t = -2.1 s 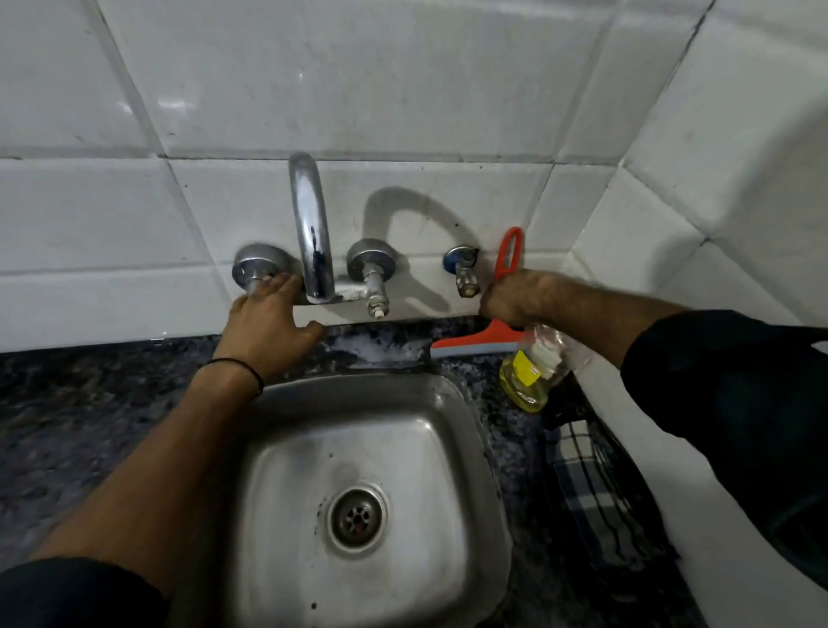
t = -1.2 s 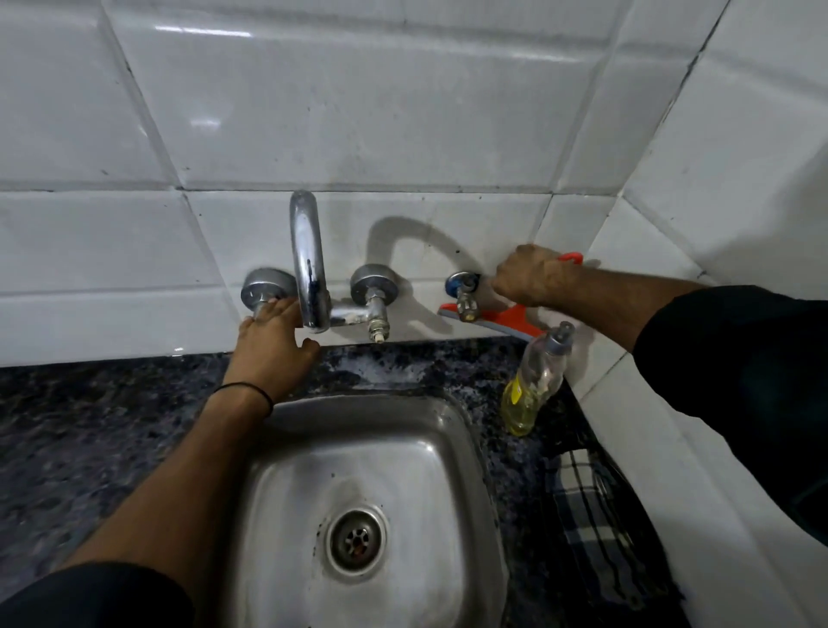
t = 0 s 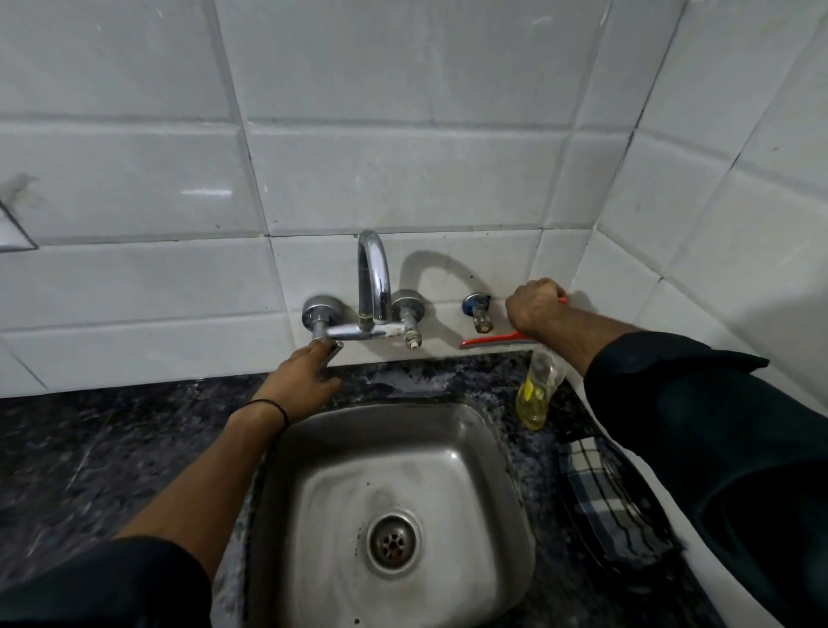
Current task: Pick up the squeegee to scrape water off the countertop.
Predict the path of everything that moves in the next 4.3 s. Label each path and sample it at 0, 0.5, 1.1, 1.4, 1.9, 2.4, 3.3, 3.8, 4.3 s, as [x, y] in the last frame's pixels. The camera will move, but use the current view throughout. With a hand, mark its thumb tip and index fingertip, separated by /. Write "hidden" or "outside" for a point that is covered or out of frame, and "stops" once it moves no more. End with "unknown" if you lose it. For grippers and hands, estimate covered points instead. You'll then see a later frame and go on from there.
red squeegee: [520, 334] [517, 326] [414, 402] [199, 484] outside outside outside outside [28, 442]
left hand: [336, 380]/[336, 339] [339, 376]/[340, 339] [210, 413]/[225, 408] outside outside outside outside outside outside
right hand: [532, 307]/[532, 305] [524, 298]/[520, 298] [433, 417]/[404, 401] [221, 517]/[190, 493] outside outside outside outside [11, 457]/outside

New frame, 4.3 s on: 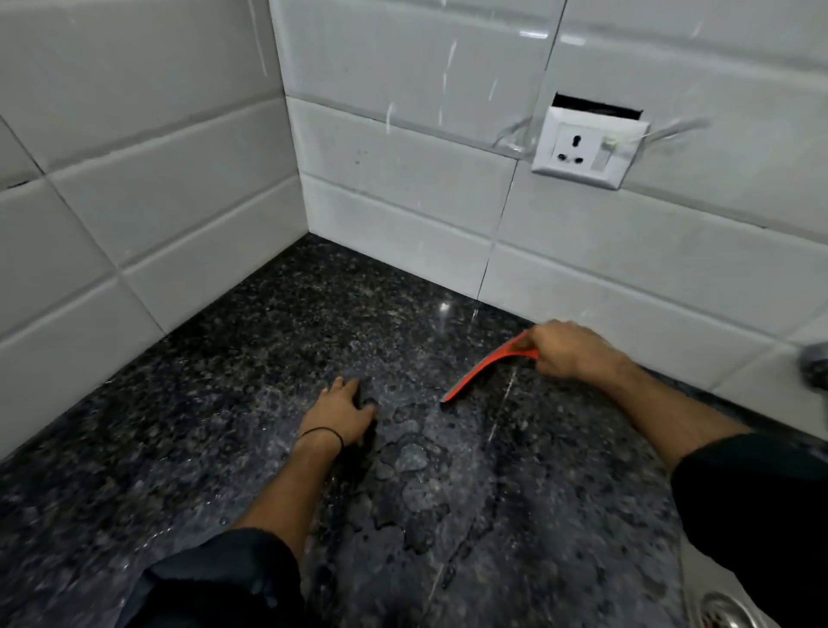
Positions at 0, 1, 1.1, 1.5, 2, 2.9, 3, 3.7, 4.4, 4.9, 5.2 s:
red squeegee: [508, 350] [183, 313] [181, 313] [205, 327] [376, 378] outside outside [170, 468] outside outside [235, 503]
left hand: [375, 401]/[356, 377] [199, 453]/[123, 428] [199, 452]/[124, 427] [197, 453]/[128, 428] [266, 461]/[222, 431] outside outside outside outside outside outside
right hand: [527, 365]/[504, 351] [214, 310]/[205, 305] [210, 311]/[204, 304] [234, 315]/[230, 309] [405, 384]/[370, 377] [42, 450]/[39, 437] [11, 459]/[15, 448] [204, 475]/[167, 471] outside [39, 563]/outside [291, 461]/[242, 492]

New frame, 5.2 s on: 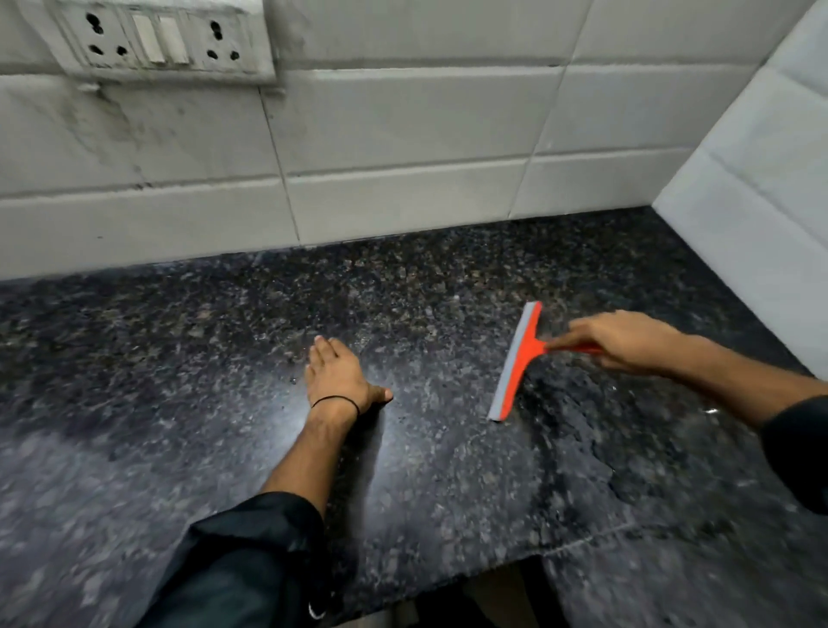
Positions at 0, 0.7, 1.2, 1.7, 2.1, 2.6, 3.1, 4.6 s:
red squeegee: [530, 348] [565, 245] [556, 252] [696, 398] [607, 363] [574, 413] outside outside
left hand: [395, 394]/[327, 338] [501, 371]/[462, 298] [498, 374]/[467, 298] [518, 410]/[502, 356] [498, 502]/[452, 401] [498, 503]/[454, 395] [621, 586]/[570, 462] outside/[626, 503]
right hand: [588, 352]/[539, 346] [583, 259]/[566, 252] [575, 253]/[573, 247] [750, 436]/[710, 410] [664, 392]/[623, 364] [629, 417]/[580, 409] outside outside

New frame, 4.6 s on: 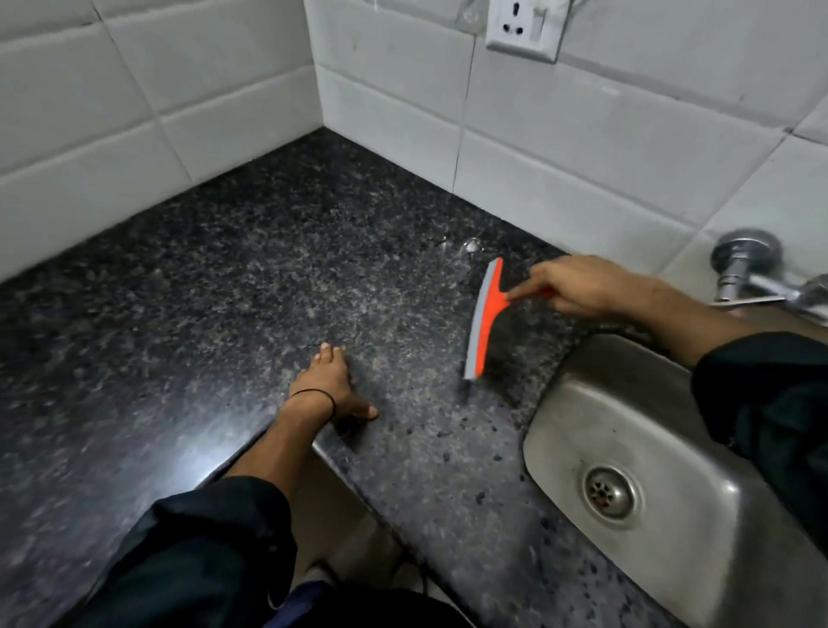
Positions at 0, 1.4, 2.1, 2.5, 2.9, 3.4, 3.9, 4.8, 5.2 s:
red squeegee: [495, 303] [278, 148] [486, 232] [447, 197] [350, 163] [434, 213] [441, 208] [307, 228] [483, 296]
left hand: [380, 410]/[335, 344] [296, 260]/[249, 217] [342, 275]/[304, 230] [355, 299]/[302, 244] [354, 300]/[302, 245] [355, 296]/[301, 243] [332, 303]/[277, 258] [299, 311]/[237, 269] [371, 334]/[325, 293]
right hand: [552, 302]/[504, 296] [294, 144]/[292, 145] [505, 236]/[490, 235] [473, 203]/[450, 203] [369, 168]/[361, 168] [448, 211]/[451, 214] [457, 217]/[456, 214] [323, 223]/[319, 225] [509, 290]/[495, 293]

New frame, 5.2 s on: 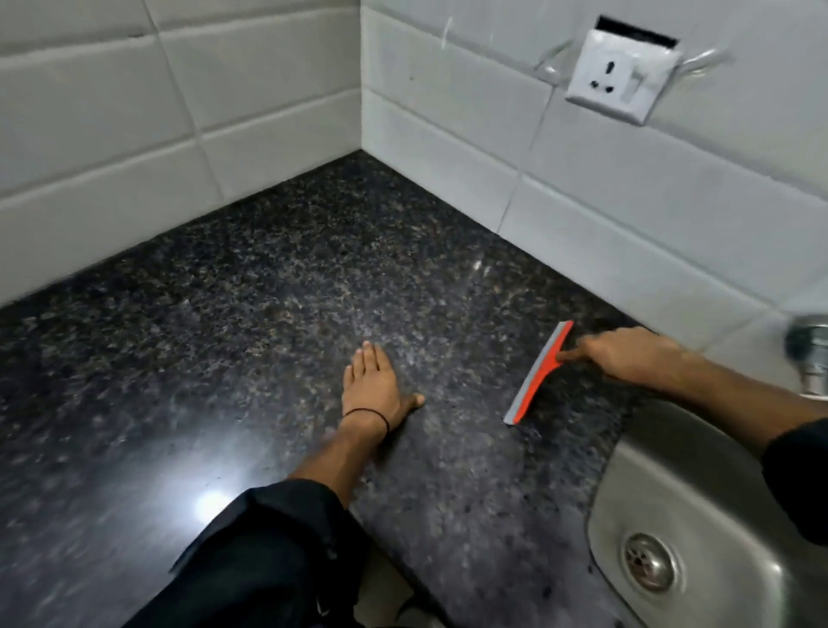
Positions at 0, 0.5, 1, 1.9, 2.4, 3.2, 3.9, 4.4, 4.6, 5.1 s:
red squeegee: [549, 361] [422, 321] [188, 320] [510, 407] [582, 385] [532, 301] [696, 432] [529, 431] [669, 481] [469, 489]
left hand: [424, 393]/[373, 342] [323, 426]/[232, 389] [279, 452]/[157, 433] [423, 437]/[365, 377] [454, 440]/[403, 389] [460, 414]/[413, 339] [512, 449]/[475, 391] [428, 463]/[369, 412] [428, 465]/[372, 411] [385, 476]/[361, 438]
right hand: [582, 361]/[560, 358] [450, 325]/[429, 324] [213, 304]/[205, 307] [535, 397]/[502, 404] [626, 381]/[584, 377] [555, 299]/[554, 299] [732, 444]/[701, 432] [563, 438]/[524, 426] [712, 500]/[657, 475] [527, 489]/[470, 476]

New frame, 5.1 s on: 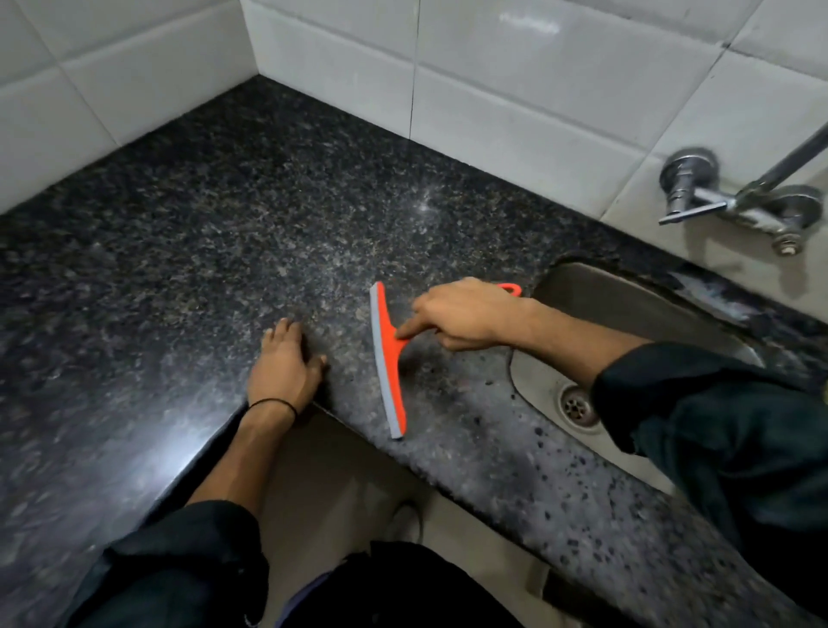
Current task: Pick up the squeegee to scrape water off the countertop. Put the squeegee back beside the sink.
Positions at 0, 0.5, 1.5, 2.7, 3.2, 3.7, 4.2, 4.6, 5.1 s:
red squeegee: [393, 342] [588, 349] [634, 399] outside outside outside outside outside outside
left hand: [324, 357]/[298, 332] [392, 393]/[373, 350] [420, 423]/[391, 371] [720, 334]/[713, 312] [770, 267]/[808, 219] [746, 268]/[783, 211] [747, 267]/[780, 215] [758, 263]/[777, 216] [760, 266]/[782, 211]
right hand: [441, 330]/[394, 332] [615, 327]/[601, 322] [704, 405]/[635, 389] outside outside outside outside outside outside

